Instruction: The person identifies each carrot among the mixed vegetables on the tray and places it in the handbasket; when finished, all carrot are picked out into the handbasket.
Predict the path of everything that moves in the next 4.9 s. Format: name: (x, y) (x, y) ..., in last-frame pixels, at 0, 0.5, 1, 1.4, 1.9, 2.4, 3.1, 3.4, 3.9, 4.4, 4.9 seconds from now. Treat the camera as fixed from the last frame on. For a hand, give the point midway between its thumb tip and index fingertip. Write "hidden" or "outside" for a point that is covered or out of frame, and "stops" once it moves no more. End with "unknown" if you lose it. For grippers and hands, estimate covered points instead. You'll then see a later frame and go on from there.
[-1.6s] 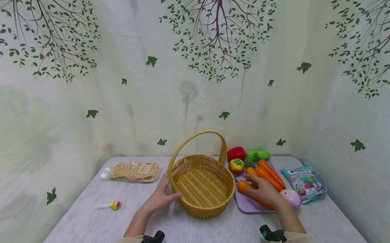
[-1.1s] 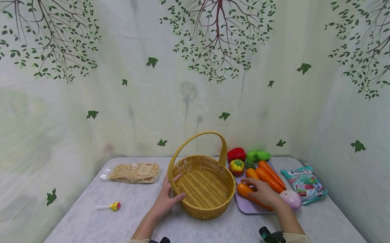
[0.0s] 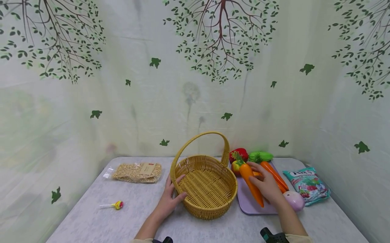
light orange carrot: (252, 184) (237, 183) (220, 182) (210, 182) (197, 188) (193, 192) stops
right hand: (242, 169) (228, 169) (210, 167) (199, 168) (189, 178) (187, 186) (187, 185) (189, 179) (198, 172) (215, 165) (236, 162)

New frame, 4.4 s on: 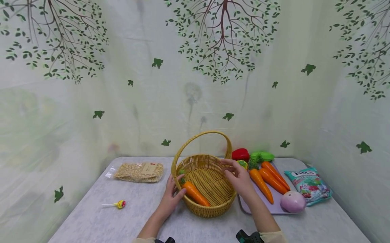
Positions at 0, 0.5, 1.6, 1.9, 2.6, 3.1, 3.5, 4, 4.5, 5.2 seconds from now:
light orange carrot: (261, 185) (261, 185) (260, 185) (258, 185) (256, 186) (256, 176) (253, 171) (246, 168) (234, 171) (219, 180)
right hand: (217, 165) (237, 161) (249, 173) (248, 177) (247, 179) (252, 168) (251, 162) (244, 158) (231, 162) (214, 170)

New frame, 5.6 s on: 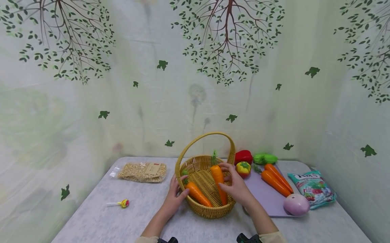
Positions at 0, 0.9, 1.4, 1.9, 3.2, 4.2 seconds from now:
light orange carrot: (219, 184) (211, 190) (208, 192) stops
right hand: (213, 174) (203, 182) (201, 188) (201, 184) (218, 167) (258, 166)

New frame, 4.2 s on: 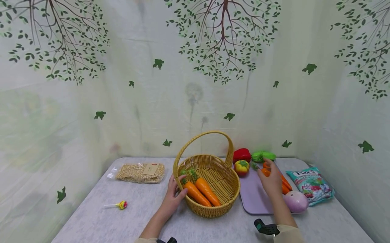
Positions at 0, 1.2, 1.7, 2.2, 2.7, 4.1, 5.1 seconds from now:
deep orange carrot: (274, 181) (267, 183) (265, 184) (264, 182) (262, 176) (237, 168) (225, 181)
right hand: (256, 164) (256, 176) (256, 175) (258, 170) (259, 165) (234, 158) (217, 170)

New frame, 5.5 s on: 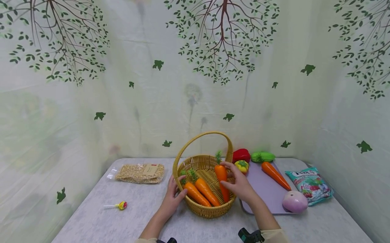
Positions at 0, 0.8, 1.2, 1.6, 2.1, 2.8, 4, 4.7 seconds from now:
deep orange carrot: (222, 182) (216, 187) stops
right hand: (214, 172) (207, 177) (206, 178) (207, 178) (210, 176) (225, 165) (259, 164) (259, 171)

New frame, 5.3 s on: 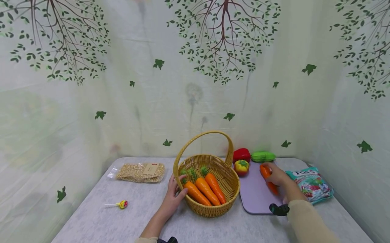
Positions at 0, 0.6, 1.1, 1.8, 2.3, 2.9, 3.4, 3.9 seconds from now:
deep orange carrot: (269, 178) (268, 178) (265, 174) (256, 166) (239, 167) (226, 175) (223, 180) (223, 181)
right hand: (259, 173) (258, 171) (259, 165) (251, 157) (235, 157) (220, 166) (215, 170) (213, 172)

